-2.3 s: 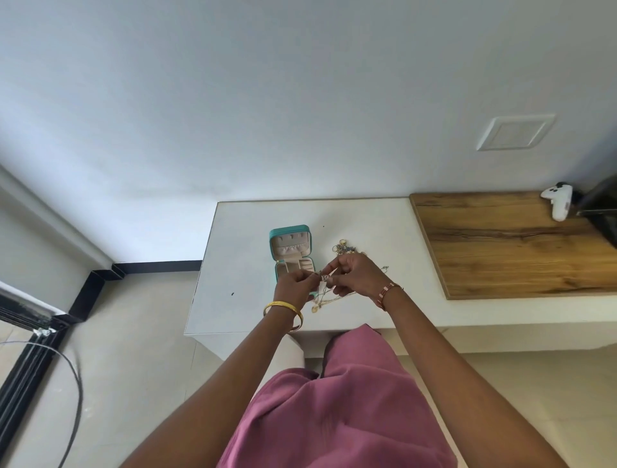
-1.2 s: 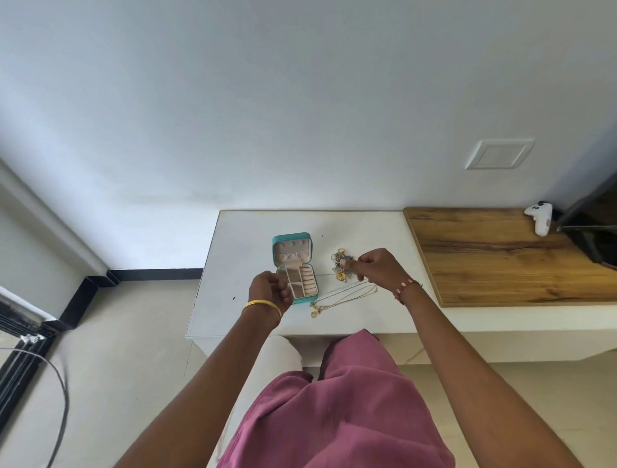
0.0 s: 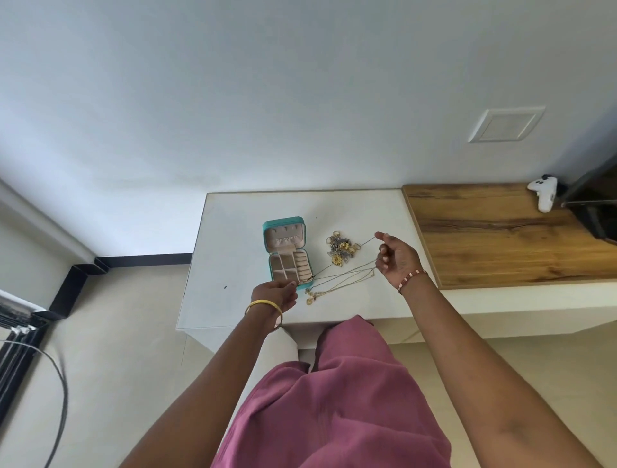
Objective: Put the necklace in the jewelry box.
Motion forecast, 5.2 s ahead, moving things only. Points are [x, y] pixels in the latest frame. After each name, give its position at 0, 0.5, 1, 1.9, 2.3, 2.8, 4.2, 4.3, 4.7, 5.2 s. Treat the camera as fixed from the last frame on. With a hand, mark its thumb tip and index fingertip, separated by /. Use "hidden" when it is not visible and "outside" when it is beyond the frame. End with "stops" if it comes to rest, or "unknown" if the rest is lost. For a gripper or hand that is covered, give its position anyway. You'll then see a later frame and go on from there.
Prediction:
teal jewelry box: [288, 252] [288, 252] [288, 252] [287, 252] [266, 242] stops
gold necklace with ornate bar pendant: [337, 266] [346, 270] [344, 275] [350, 269] [350, 269] [350, 269] [332, 264] [332, 263] [332, 261] [340, 260]
left hand: [295, 288]/[295, 286] [310, 298]/[309, 299] [311, 300]/[311, 298] [271, 281]/[267, 277] [251, 273]/[249, 266] [259, 272]/[262, 267] [305, 284]/[308, 279] [302, 284]/[307, 278] [305, 291]/[310, 285] [310, 300]/[313, 293]
right hand: [382, 239]/[375, 238] [383, 253]/[377, 253] [376, 263]/[376, 264] [308, 272]/[307, 263] [290, 263]/[286, 252] [306, 267]/[302, 260] [354, 287]/[346, 274] [360, 282]/[352, 269] [374, 276]/[364, 265] [359, 304]/[350, 292]

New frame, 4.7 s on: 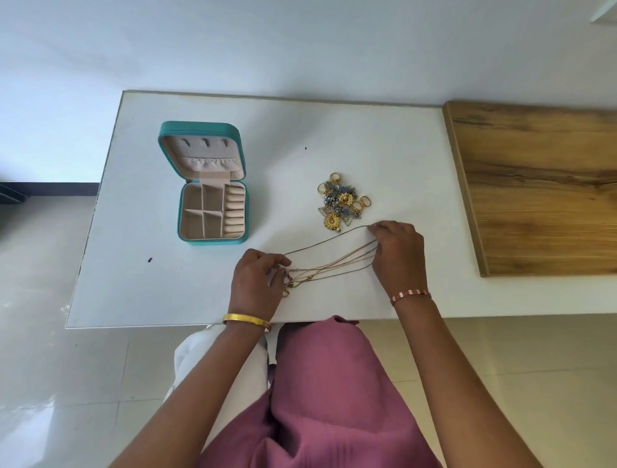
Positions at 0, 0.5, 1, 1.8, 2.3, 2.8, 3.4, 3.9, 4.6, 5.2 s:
thin silver necklace with dark pendant: [335, 274] [328, 294] [346, 317] [356, 318] [359, 319] [312, 326] [298, 296] [286, 284] [220, 314] [96, 371]
gold necklace with ornate bar pendant: [326, 246] [343, 266] stops
left hand: [279, 270]/[288, 260] [286, 286]/[292, 275] [300, 299]/[295, 285] [298, 306]/[298, 300] [279, 289]/[285, 283] [291, 262]/[296, 258] [274, 237]/[275, 233] [224, 257]/[229, 244] [210, 270]/[215, 263] [193, 261]/[200, 244]
right hand: [387, 249]/[372, 231] [360, 290]/[349, 273] [377, 299]/[362, 276] [407, 300]/[396, 282] [408, 303]/[406, 298] [307, 276]/[309, 275] [313, 261]/[310, 262] [368, 235]/[363, 241] [300, 238]/[297, 238] [230, 244]/[234, 263]

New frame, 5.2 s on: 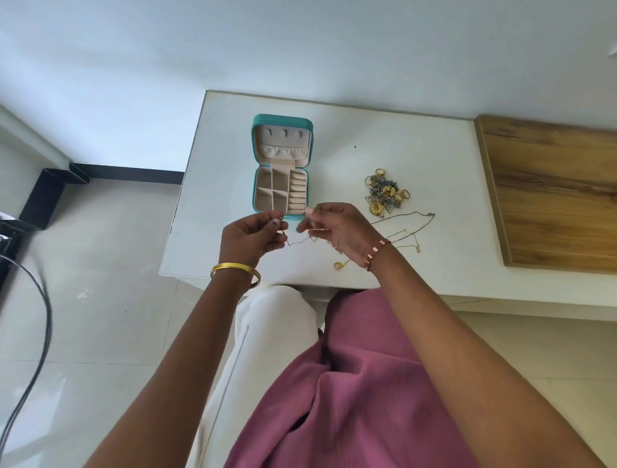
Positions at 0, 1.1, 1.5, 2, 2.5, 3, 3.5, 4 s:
thin silver necklace with dark pendant: [297, 238] [306, 228] [315, 228] [322, 253] [347, 263] [370, 231] [390, 222] [370, 257]
left hand: [274, 223]/[280, 210] [265, 255]/[276, 251] [284, 213]/[291, 202] [290, 199]/[309, 211] [301, 219]/[324, 221] [362, 245]/[346, 227] [376, 245]/[372, 267] [359, 227]/[391, 262]
right hand: [304, 212]/[311, 224] [353, 176]/[339, 174] [303, 186]/[291, 197] [341, 153]/[358, 182] [372, 163]/[344, 159] [396, 191]/[364, 142] [419, 198]/[412, 132] [407, 233]/[396, 181]

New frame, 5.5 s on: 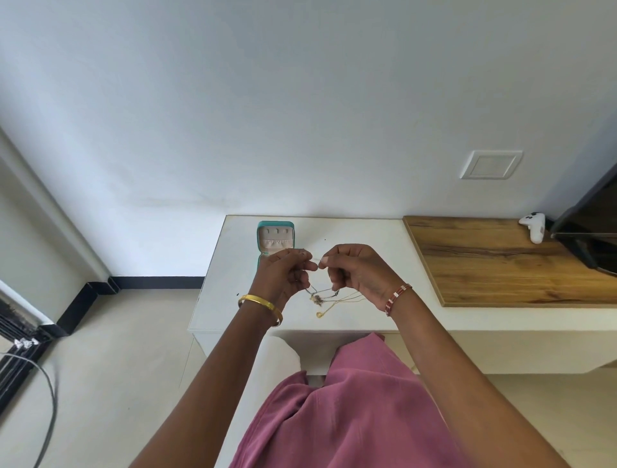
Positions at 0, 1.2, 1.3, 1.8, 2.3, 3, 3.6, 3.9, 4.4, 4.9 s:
thin silver necklace with dark pendant: [318, 283] [319, 292] [317, 291] [330, 303] [314, 301] [312, 262] [297, 259] [288, 250] [273, 236] [274, 237]
left hand: [303, 255]/[312, 257] [303, 268]/[313, 267] [302, 269]/[311, 270] [320, 275]/[321, 272] [304, 273]/[309, 281] [287, 262]/[285, 276] [279, 255]/[285, 253] [274, 249]/[277, 247] [254, 247]/[255, 245] [261, 231]/[263, 229]
right hand: [321, 261]/[321, 268] [319, 268]/[321, 275] [320, 267]/[320, 274] [322, 269]/[323, 276] [321, 275]/[323, 286] [333, 249]/[334, 259] [310, 243]/[305, 245] [297, 238]/[294, 239] [283, 233]/[282, 236] [283, 233]/[281, 234]

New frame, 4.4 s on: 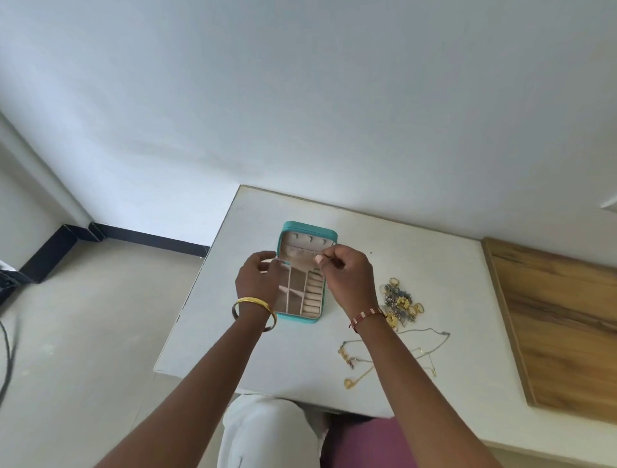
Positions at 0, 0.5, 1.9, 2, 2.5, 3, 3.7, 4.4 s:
teal jewelry box: [303, 271] [303, 273] [320, 283] [320, 283] [323, 286] stops
thin silver necklace with dark pendant: [304, 251] [304, 249] [326, 256] [326, 257] [332, 261] [332, 262] [333, 265] [333, 273]
left hand: [272, 260]/[273, 253] [286, 233]/[289, 226] [297, 251]/[291, 243] [297, 250]/[291, 243] [299, 251]/[293, 244] [296, 251]/[293, 245] [293, 251]/[289, 247] [293, 262]/[293, 255]
right hand: [320, 254]/[318, 257] [319, 246]/[316, 246] [333, 236]/[335, 238] [333, 237]/[335, 239] [342, 247]/[340, 244] [345, 281]/[338, 269] [340, 271]/[341, 274] [345, 280]/[343, 268]

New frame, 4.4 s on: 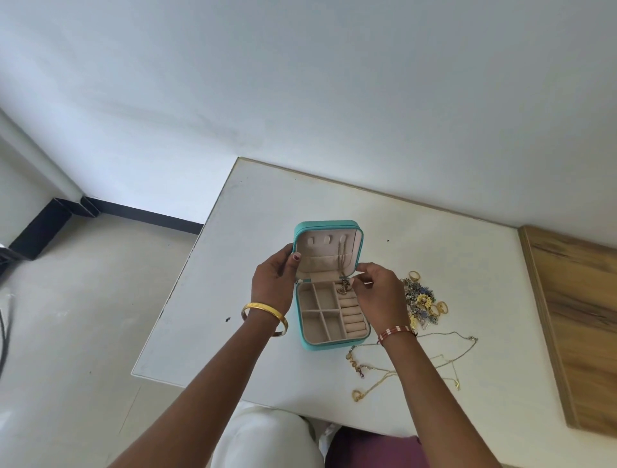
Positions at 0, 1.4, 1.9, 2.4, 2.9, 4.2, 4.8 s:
gold necklace with ornate bar pendant: [419, 351] [419, 351] [416, 357] [410, 354] [405, 346] [465, 373] outside
left hand: [296, 253]/[296, 244] [363, 344]/[367, 332] [368, 370]/[377, 356] [339, 390]/[362, 381] [384, 334]/[398, 331] [357, 375]/[409, 422] [487, 454]/outside
right hand: [357, 275]/[355, 261] [445, 389]/[436, 374] [438, 383]/[426, 367] [437, 383]/[428, 370] [410, 353]/[408, 331] [603, 335]/[592, 333] outside

